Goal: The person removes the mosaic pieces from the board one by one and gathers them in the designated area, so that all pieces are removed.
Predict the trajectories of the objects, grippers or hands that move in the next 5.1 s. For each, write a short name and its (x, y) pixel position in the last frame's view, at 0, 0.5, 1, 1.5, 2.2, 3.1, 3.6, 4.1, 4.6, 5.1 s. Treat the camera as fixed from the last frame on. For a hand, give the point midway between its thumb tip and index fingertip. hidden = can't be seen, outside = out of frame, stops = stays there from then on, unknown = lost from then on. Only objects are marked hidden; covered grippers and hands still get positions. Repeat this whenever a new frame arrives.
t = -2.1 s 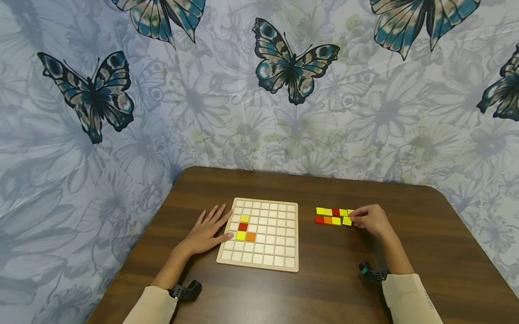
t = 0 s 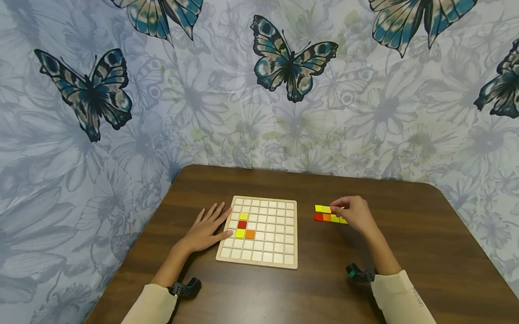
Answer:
orange square mosaic tile: (250, 234) (250, 234) (250, 234) (250, 234) (250, 234) (249, 235) (249, 235) (250, 235) (262, 234) (276, 230)
right hand: (324, 207) (301, 214) (279, 221) (259, 229) (247, 234) (245, 234) (244, 233) (244, 231) (256, 231) (271, 228)

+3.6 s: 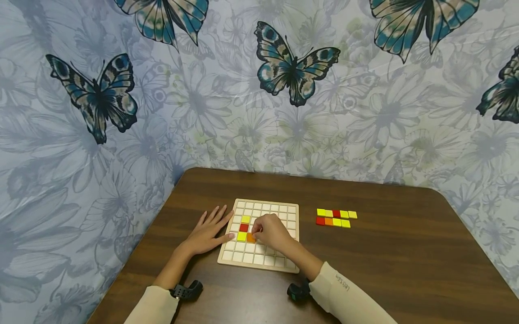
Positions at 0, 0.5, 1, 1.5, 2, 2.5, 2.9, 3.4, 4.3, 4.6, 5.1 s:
orange square mosaic tile: (251, 238) (252, 237) (264, 236) (278, 233) (288, 229) (302, 220) (313, 216) (330, 212) (350, 217) (358, 219) (357, 224)
right hand: (246, 236) (246, 234) (258, 234) (273, 231) (283, 228) (296, 218) (309, 214) (326, 210) (346, 214) (352, 217) (352, 220)

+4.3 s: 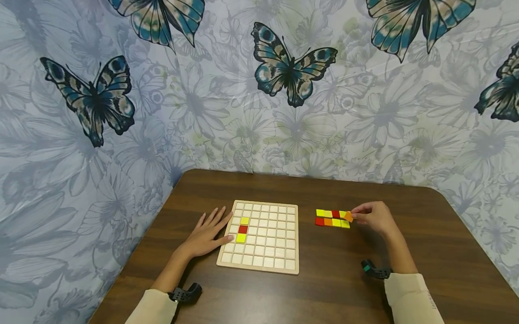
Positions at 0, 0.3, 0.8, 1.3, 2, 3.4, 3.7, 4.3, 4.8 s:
right hand: (345, 215) (352, 217) (351, 220) (350, 219) (347, 212) (279, 219) (267, 219) (250, 219) (242, 220)

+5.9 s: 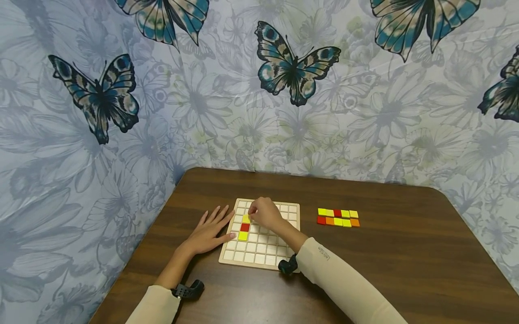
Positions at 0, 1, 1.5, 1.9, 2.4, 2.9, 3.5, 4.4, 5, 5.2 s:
yellow square mosaic tile: (246, 219) (248, 219) (255, 220) (264, 221) (277, 223) (289, 225) (304, 221) (321, 219) (324, 227) (324, 228)
right hand: (243, 217) (243, 215) (251, 217) (259, 218) (272, 220) (284, 223) (300, 218) (318, 217) (320, 223) (320, 225)

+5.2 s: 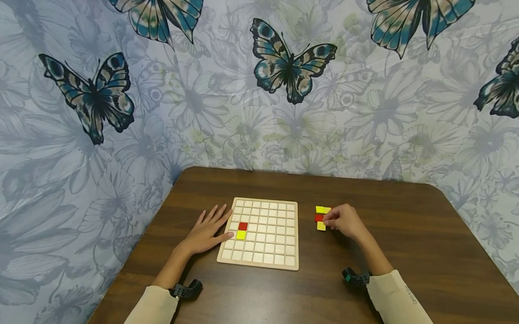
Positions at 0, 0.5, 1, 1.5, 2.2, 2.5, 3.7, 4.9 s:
right hand: (317, 223) (317, 224) (317, 223) (315, 219) (305, 219) (297, 222) (263, 231) (241, 225)

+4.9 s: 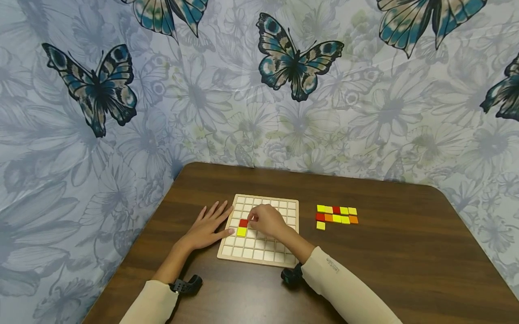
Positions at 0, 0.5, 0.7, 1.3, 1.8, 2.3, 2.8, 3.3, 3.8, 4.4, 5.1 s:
red square mosaic tile: (243, 223) (243, 223) (243, 223) (243, 223) (250, 221) (268, 222) (282, 223) (296, 222) (308, 218) (322, 215) (331, 223)
right hand: (243, 222) (240, 223) (241, 223) (238, 220) (245, 218) (263, 220) (278, 221) (292, 220) (304, 215) (319, 212) (327, 219)

